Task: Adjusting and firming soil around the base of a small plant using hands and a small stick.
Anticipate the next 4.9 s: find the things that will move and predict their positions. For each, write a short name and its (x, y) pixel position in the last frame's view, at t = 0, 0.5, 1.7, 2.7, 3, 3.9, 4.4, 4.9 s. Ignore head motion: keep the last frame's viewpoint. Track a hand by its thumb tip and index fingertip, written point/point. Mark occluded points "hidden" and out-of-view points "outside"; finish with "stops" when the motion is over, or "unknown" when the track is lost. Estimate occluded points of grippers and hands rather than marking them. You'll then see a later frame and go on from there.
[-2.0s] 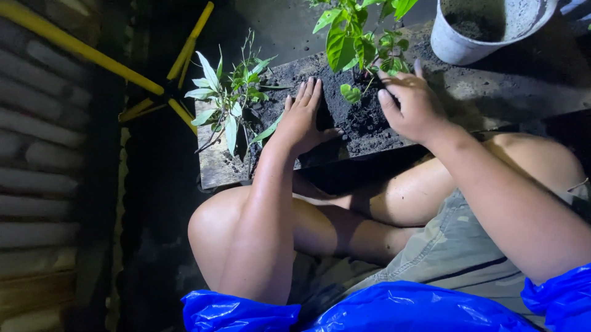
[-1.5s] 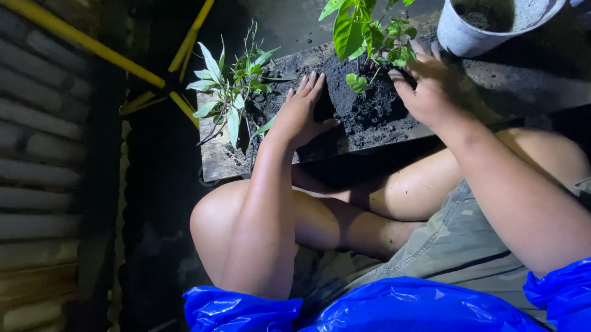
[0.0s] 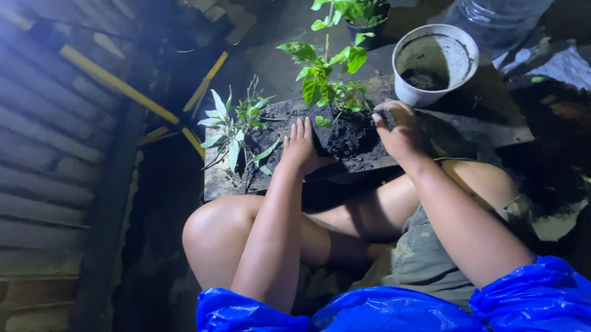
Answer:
mound of dark soil: (346, 136) (347, 134) (347, 141) (350, 139) (359, 142) (357, 142) (348, 146) (354, 145)
left hand: (337, 164)/(305, 119) (307, 145)/(308, 128) (317, 129)/(319, 124) (332, 155)/(320, 116) (331, 156)/(325, 118) (333, 161)/(321, 122) (333, 163)/(320, 124) (331, 166)/(320, 125)
right hand: (374, 118)/(377, 112) (383, 107)/(385, 103) (370, 119)/(368, 119) (366, 140)/(382, 113) (382, 143)/(381, 113) (375, 118)/(376, 112) (359, 143)/(356, 132) (382, 143)/(384, 114)

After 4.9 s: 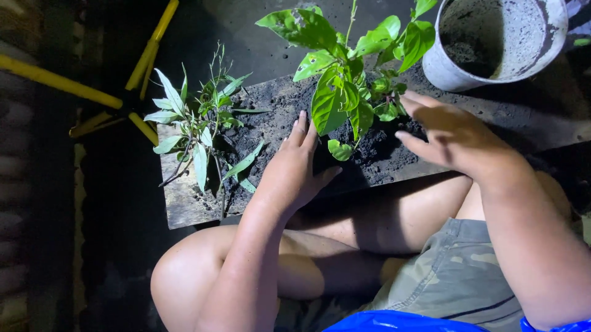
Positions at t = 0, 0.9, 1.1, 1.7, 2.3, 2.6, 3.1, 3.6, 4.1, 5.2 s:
mound of dark soil: (363, 143) (363, 144) (363, 143) (366, 142) (361, 141) (347, 135) (347, 133) (347, 132) (359, 134) (357, 132)
left hand: (332, 173)/(316, 117) (331, 174)/(315, 116) (331, 175)/(314, 117) (333, 174)/(315, 119) (337, 177)/(314, 115) (337, 176)/(314, 116) (338, 175)/(314, 116) (339, 175)/(314, 114) (349, 175)/(316, 100) (340, 161)/(321, 95)
right hand: (401, 140)/(404, 97) (406, 139)/(412, 111) (398, 146)/(415, 123) (408, 127)/(416, 128) (380, 114)/(386, 100) (359, 144)/(360, 121) (356, 147)/(361, 129) (351, 150)/(371, 136) (348, 164)/(372, 112) (351, 157)/(390, 126)

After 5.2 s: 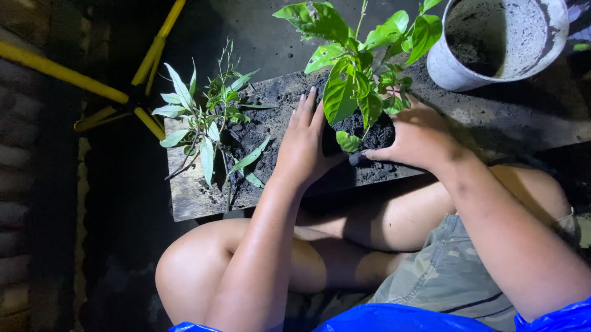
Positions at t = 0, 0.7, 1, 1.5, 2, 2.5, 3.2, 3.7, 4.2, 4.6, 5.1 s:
left hand: (343, 160)/(326, 96) (343, 157)/(326, 96) (343, 159)/(326, 93) (342, 157)/(324, 94) (354, 148)/(315, 87) (341, 120)/(294, 90) (336, 111)/(307, 79) (356, 171)/(319, 87) (346, 140)/(323, 92) (348, 144)/(325, 94) (362, 153)/(319, 97)
right hand: (354, 155)/(392, 127) (389, 138)/(400, 102) (390, 133)/(395, 104) (387, 131)/(401, 93) (361, 130)/(375, 113) (373, 116)/(384, 113) (385, 112)/(391, 79) (361, 170)/(386, 89) (336, 174)/(360, 91) (352, 154)/(366, 92) (347, 167)/(364, 90)

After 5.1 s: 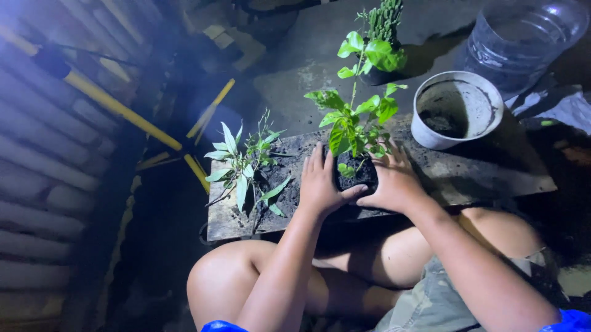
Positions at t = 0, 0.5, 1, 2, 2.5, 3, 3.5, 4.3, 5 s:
mound of dark soil: (356, 171) (353, 172) (353, 173) (352, 177) (353, 178) (353, 184) (355, 179) stops
left hand: (364, 192)/(331, 149) (365, 188)/(331, 148) (365, 187)/(332, 144) (367, 196)/(333, 152) (367, 196)/(334, 153) (368, 197)/(334, 153) (368, 193)/(331, 150) (330, 163)/(329, 157) (372, 252)/(376, 243)
right hand: (353, 204)/(365, 144) (356, 200)/(367, 146) (357, 200)/(368, 147) (354, 206)/(367, 151) (353, 205)/(367, 149) (343, 217)/(371, 156) (350, 204)/(373, 147) (386, 162)/(389, 143) (388, 183)/(390, 158)

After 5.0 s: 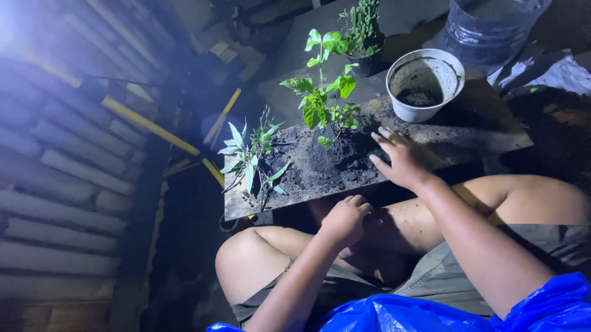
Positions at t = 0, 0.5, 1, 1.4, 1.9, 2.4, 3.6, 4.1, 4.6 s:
left hand: (362, 219)/(366, 212) (360, 225)/(351, 226) (369, 236)/(351, 236) (372, 241)/(347, 234) (358, 229)/(338, 241) (350, 218)/(341, 224) (343, 199)/(326, 177) (345, 196)/(324, 171) (347, 190)/(323, 150)
right hand: (371, 157)/(372, 136) (377, 163)/(375, 142) (380, 168)/(375, 147) (368, 188)/(369, 150) (374, 183)/(372, 153) (381, 182)/(374, 156) (374, 163)/(367, 149) (370, 163)/(363, 148) (346, 175)/(353, 132)

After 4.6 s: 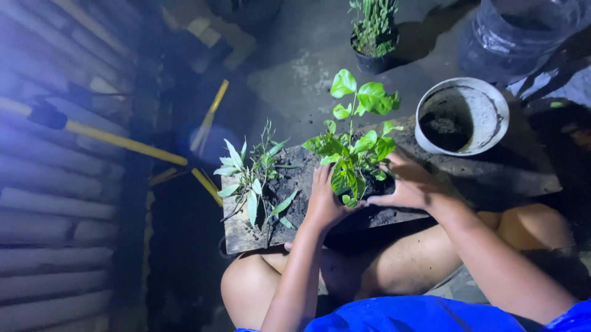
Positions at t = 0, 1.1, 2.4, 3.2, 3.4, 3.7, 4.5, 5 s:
left hand: (364, 212)/(336, 163) (365, 212)/(341, 163) (363, 205)/(338, 164) (355, 204)/(338, 164) (364, 206)/(337, 158) (356, 192)/(340, 160) (351, 199)/(337, 162) (332, 170)/(329, 143)
right hand: (368, 204)/(374, 150) (360, 203)/(379, 157) (366, 188)/(381, 159) (363, 187)/(375, 155) (365, 185)/(377, 153) (374, 182)/(382, 157) (388, 190)/(392, 158) (390, 191)/(390, 160)

